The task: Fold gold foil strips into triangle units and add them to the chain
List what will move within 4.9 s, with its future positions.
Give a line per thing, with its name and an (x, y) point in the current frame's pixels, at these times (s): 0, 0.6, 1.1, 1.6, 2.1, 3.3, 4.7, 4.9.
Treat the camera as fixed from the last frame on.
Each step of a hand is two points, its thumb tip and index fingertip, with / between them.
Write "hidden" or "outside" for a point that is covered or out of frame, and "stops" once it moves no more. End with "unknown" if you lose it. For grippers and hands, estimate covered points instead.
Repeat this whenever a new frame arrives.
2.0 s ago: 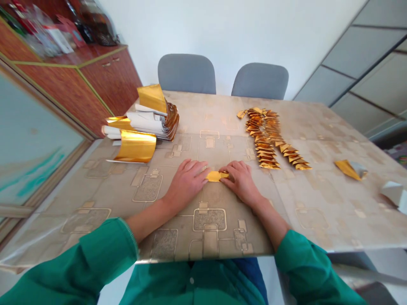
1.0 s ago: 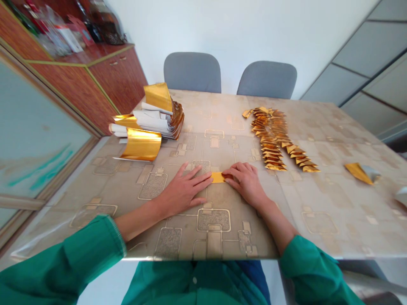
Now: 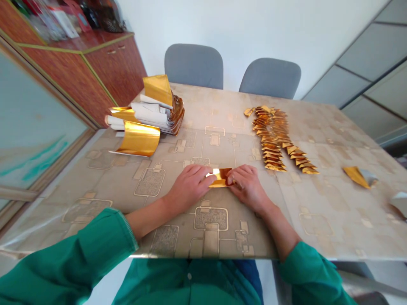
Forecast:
left hand: (212, 183)/(213, 180) (211, 187)/(209, 187) (212, 183)/(206, 184) (210, 182)/(205, 184) (215, 183)/(219, 180) (206, 193)/(214, 189) (210, 189)/(209, 188) (209, 187)/(211, 181)
right hand: (230, 182)/(230, 186) (228, 185)/(227, 186) (227, 181)/(230, 184) (227, 179)/(232, 184) (228, 178)/(231, 179) (225, 181)/(225, 182) (228, 176)/(224, 172) (228, 176)/(226, 176)

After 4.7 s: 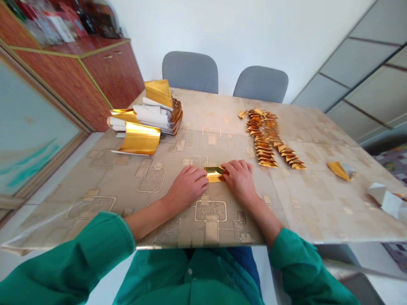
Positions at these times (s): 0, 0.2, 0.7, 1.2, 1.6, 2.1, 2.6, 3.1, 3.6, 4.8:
small folded gold foil paper: (215, 174) (215, 176) (217, 177) (216, 179) (217, 181) (218, 184) (218, 182) (217, 186) (218, 185) (217, 177)
left hand: (209, 184)/(208, 184) (208, 183)/(209, 177) (208, 189)/(210, 189) (204, 191)/(206, 191) (216, 197)/(216, 186) (207, 197)/(211, 188) (209, 195)/(211, 190) (209, 195)/(211, 191) (214, 193)/(217, 182) (207, 182)/(215, 183)
right hand: (225, 172)/(221, 169) (225, 172)/(224, 172) (223, 180)/(221, 177) (222, 186)/(217, 185) (224, 189)/(217, 185) (237, 191)/(225, 185) (222, 174)/(218, 167) (218, 176)/(219, 179) (222, 185)/(219, 183) (223, 177)/(217, 176)

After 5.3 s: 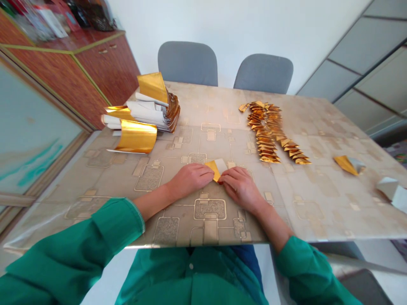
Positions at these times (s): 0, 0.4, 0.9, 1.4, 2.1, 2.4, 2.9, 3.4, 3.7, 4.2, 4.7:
left hand: (211, 178)/(212, 177) (216, 181)/(213, 179) (216, 176)/(211, 177) (215, 177)/(211, 176) (214, 175)/(208, 174) (211, 177)/(215, 175) (201, 178)/(212, 179) (212, 181)/(218, 178) (211, 183)/(218, 180) (216, 184)/(217, 183) (215, 182)/(216, 181)

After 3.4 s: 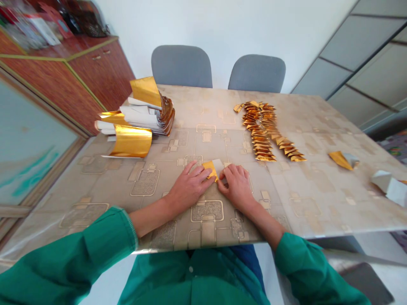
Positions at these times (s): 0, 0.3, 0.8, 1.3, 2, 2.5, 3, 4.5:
left hand: (209, 183)/(215, 179) (208, 185)/(215, 181) (213, 186)/(214, 184) (212, 184)/(213, 182) (209, 188)/(214, 184) (208, 190)/(216, 185) (207, 193)/(217, 188) (207, 183)/(206, 179)
right hand: (221, 179)/(222, 180) (221, 180)/(222, 180) (221, 180)/(221, 179) (224, 182)/(222, 180) (223, 185)/(221, 186) (218, 179)/(221, 181) (218, 179)/(221, 179) (216, 187)/(213, 179)

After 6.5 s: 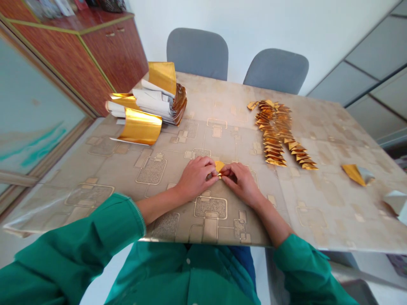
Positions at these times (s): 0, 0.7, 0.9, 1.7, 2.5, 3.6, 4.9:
left hand: (217, 177)/(214, 177) (217, 177)/(217, 176) (218, 178)/(218, 178) (212, 178)/(217, 176) (214, 178)/(214, 174) (210, 186)/(214, 184) (213, 182)/(217, 179)
right hand: (222, 177)/(222, 175) (223, 176)/(222, 174) (224, 176)/(222, 176) (224, 181)/(219, 180) (221, 176)/(222, 177) (220, 185)/(218, 185) (221, 179)/(221, 180)

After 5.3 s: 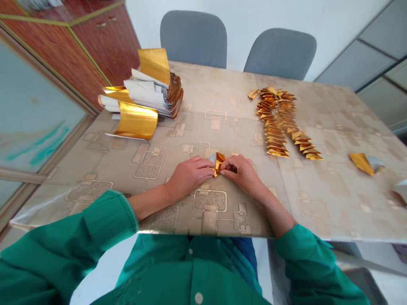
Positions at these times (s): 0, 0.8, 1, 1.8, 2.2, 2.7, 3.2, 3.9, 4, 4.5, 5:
left hand: (214, 175)/(214, 176) (210, 184)/(214, 180) (211, 184)/(218, 178) (210, 186)/(216, 179) (209, 186)/(216, 179) (211, 184)/(216, 180) (210, 176)/(213, 174) (203, 175)/(209, 172) (202, 174)/(208, 171) (197, 169)/(202, 168) (202, 172)/(207, 169)
right hand: (221, 170)/(221, 172) (217, 169)/(220, 171) (217, 170)/(220, 172) (218, 168)/(222, 171) (221, 169)/(221, 169) (228, 163)/(228, 162) (220, 171)/(216, 170) (215, 185)/(211, 172) (215, 185)/(211, 172) (216, 184)/(211, 172) (215, 180)/(211, 172)

